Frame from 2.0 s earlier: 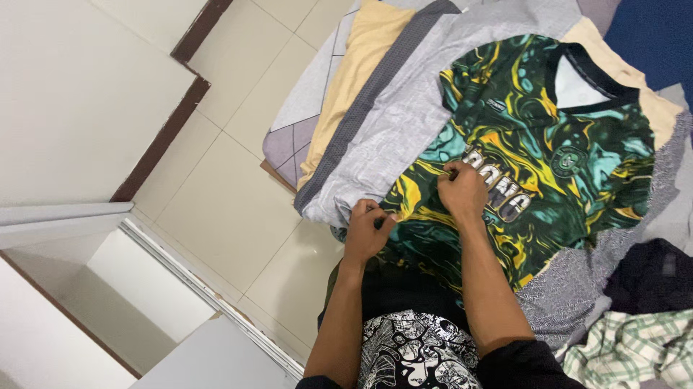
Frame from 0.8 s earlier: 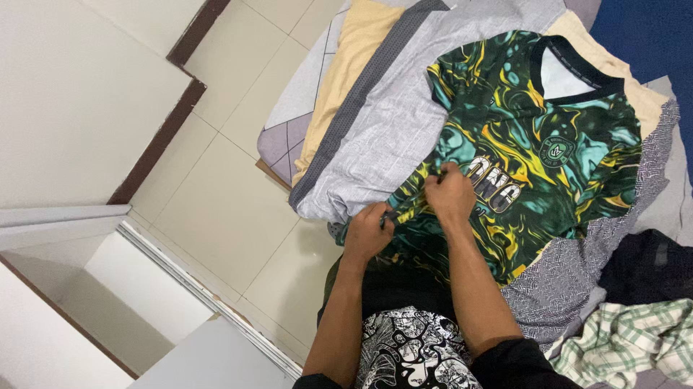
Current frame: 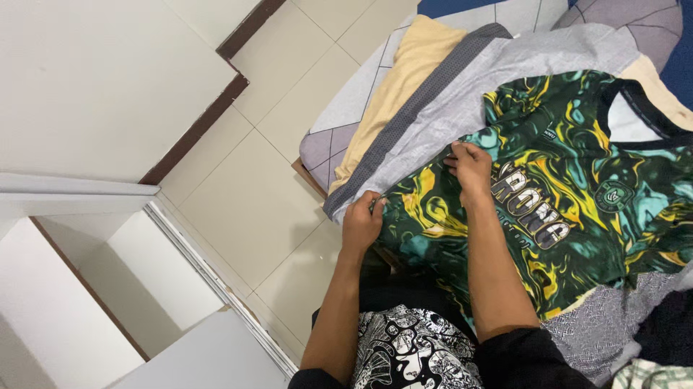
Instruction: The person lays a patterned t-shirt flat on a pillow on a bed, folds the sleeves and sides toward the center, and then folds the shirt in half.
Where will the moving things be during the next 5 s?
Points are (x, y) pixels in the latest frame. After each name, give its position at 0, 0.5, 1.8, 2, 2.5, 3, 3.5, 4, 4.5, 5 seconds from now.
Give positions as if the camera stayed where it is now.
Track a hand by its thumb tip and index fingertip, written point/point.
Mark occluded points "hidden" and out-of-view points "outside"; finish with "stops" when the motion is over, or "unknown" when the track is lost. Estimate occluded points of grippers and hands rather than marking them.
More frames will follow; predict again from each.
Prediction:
green and yellow patterned t-shirt: (531, 200) (535, 195) (515, 176) (518, 169) (511, 168) (505, 167) (501, 164) (522, 192) (514, 198) (494, 177)
left hand: (384, 199)/(379, 198) (390, 208)/(378, 204) (373, 216)/(369, 214) (363, 214)/(355, 212) (352, 214)/(339, 211) (359, 209)/(356, 222) (358, 199)/(354, 198) (349, 217)/(344, 208) (388, 244)/(382, 236) (455, 269)/(435, 241)
right hand: (455, 144)/(449, 149) (453, 135)/(451, 145) (381, 182)/(374, 180) (381, 173)/(374, 171) (377, 161)/(371, 157) (374, 159)/(369, 155) (368, 168)/(363, 165) (385, 185)/(381, 179) (423, 223)/(420, 213) (468, 261)/(463, 233)

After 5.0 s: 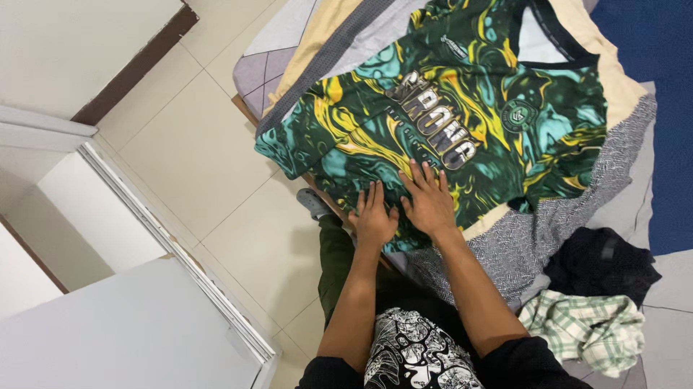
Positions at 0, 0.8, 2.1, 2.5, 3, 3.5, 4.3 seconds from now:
green and yellow patterned t-shirt: (435, 119) (428, 117) (407, 105) (426, 102) (418, 94) (417, 90) (387, 90)
left hand: (393, 209)/(377, 182) (410, 234)/(402, 221) (412, 222)/(406, 214) (414, 229)/(416, 223) (413, 227)/(408, 208) (413, 227)/(404, 205) (416, 213)/(411, 209)
right hand: (403, 199)/(401, 172) (437, 219)/(437, 203) (447, 196)/(448, 197) (448, 197)/(447, 196) (442, 192)/(440, 198) (439, 179)/(438, 188) (437, 184)/(446, 186)

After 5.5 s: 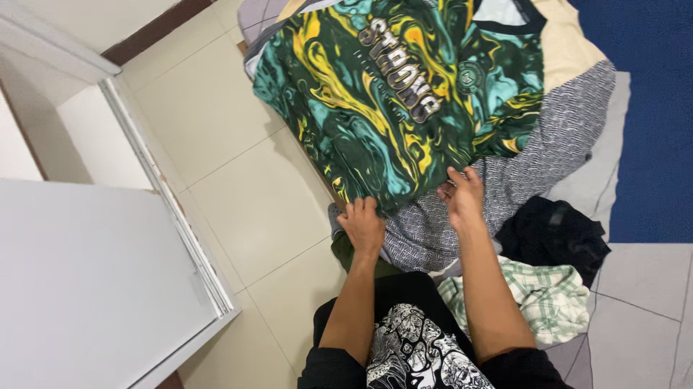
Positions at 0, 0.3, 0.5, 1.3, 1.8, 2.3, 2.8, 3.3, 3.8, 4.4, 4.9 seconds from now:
green and yellow patterned t-shirt: (401, 78) (410, 74) (411, 70) (416, 97) (425, 68) (433, 77) (449, 72) (446, 69) (448, 65) (421, 91) (427, 91)
left hand: (374, 214)/(375, 203) (376, 217)/(378, 206) (376, 220)/(378, 204) (397, 170)/(402, 150) (435, 132)/(447, 115) (471, 132)/(488, 119) (512, 155)/(537, 137) (527, 151)/(538, 147) (523, 148)/(536, 144) (512, 91)/(524, 79) (518, 65)/(529, 57)
right hand: (450, 169)/(452, 165) (457, 171)/(465, 164) (456, 174)/(464, 169) (461, 182)/(468, 182) (476, 169)/(470, 166) (493, 172)/(488, 171) (507, 170)/(514, 170) (521, 172)/(515, 168) (558, 165)/(571, 165) (515, 128)/(523, 123) (523, 108)/(525, 107)

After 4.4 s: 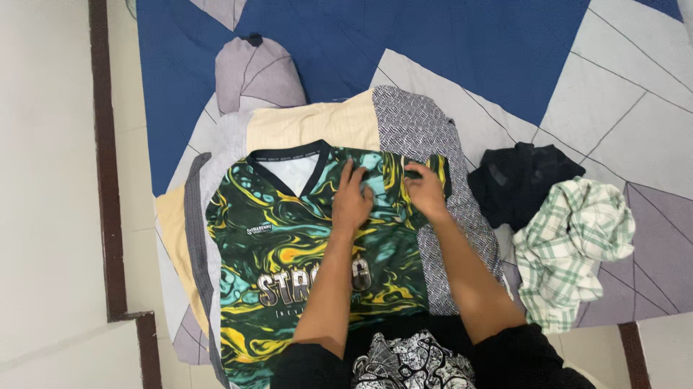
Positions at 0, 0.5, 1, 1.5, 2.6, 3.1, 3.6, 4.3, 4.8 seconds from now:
green and yellow patterned t-shirt: (317, 270) (321, 262) (307, 265) (287, 275) (297, 252) (304, 244) (317, 262) (302, 287) (299, 280)
left hand: (366, 189)/(362, 169) (347, 158)/(345, 143) (360, 169)/(356, 147) (356, 168)/(356, 156) (352, 239)/(348, 218) (375, 303)/(366, 288) (426, 351)/(408, 344) (417, 369)/(405, 368) (385, 375)/(374, 367)
right hand: (407, 179)/(406, 167) (391, 160)/(391, 154) (410, 178)/(415, 165) (411, 221)/(412, 225) (404, 233)/(418, 219) (406, 248)/(411, 249) (427, 269)/(428, 269) (424, 259)/(428, 256) (388, 261)/(399, 260)

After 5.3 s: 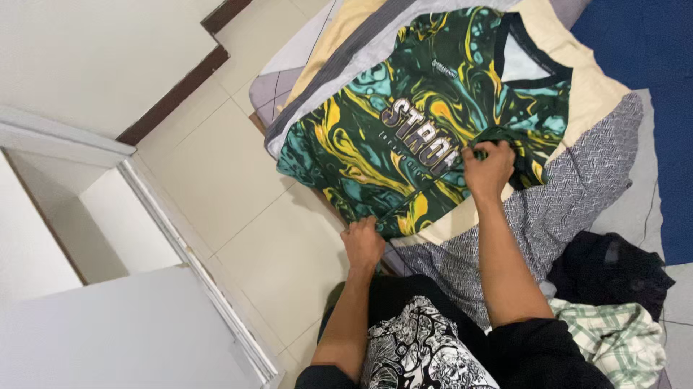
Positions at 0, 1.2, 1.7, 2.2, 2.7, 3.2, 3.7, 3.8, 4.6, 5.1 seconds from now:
green and yellow patterned t-shirt: (428, 135) (398, 108) (385, 92) (381, 82) (357, 88) (363, 78) (380, 71) (381, 75) (367, 85) (359, 113)
left hand: (373, 233)/(374, 221) (333, 224)/(327, 205) (349, 167)/(350, 152) (382, 121)/(388, 110) (401, 95)/(413, 78) (413, 78)/(412, 74) (410, 76)/(407, 65) (407, 72)/(405, 65) (408, 66)/(409, 60) (411, 72)/(412, 53)
right hand: (465, 149)/(475, 150) (378, 180)/(407, 141) (378, 162)/(406, 132) (398, 140)/(424, 128) (424, 124)/(429, 129) (451, 93)/(465, 100) (426, 49)/(424, 52) (418, 53)/(411, 63) (426, 85)/(433, 79) (458, 91)/(470, 78)

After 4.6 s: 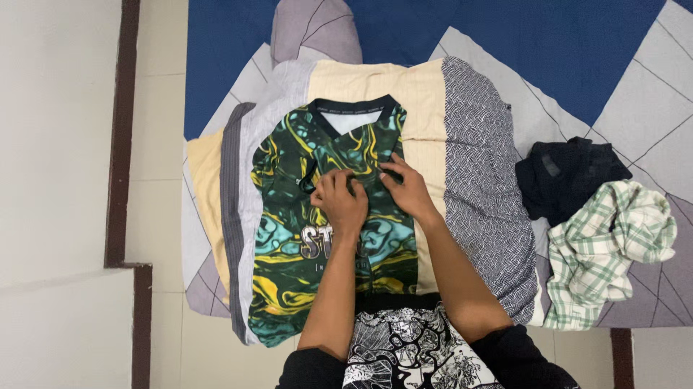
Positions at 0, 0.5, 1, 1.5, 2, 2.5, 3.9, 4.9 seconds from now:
green and yellow patterned t-shirt: (334, 221) (346, 247) (340, 251) (342, 253) (338, 252) (342, 245) (349, 241) (337, 258)
left hand: (355, 181)/(351, 175) (359, 179)/(346, 163) (356, 173)/(346, 170) (351, 176)/(345, 173) (339, 183)/(319, 172) (337, 214)/(308, 191) (340, 228)/(335, 229) (411, 226)/(404, 223)
right hand: (381, 178)/(381, 165) (410, 157)/(410, 138) (409, 138)/(413, 135) (408, 146)/(416, 148) (403, 162)/(417, 143) (359, 199)/(360, 177) (350, 216)/(354, 189) (396, 168)/(393, 173)

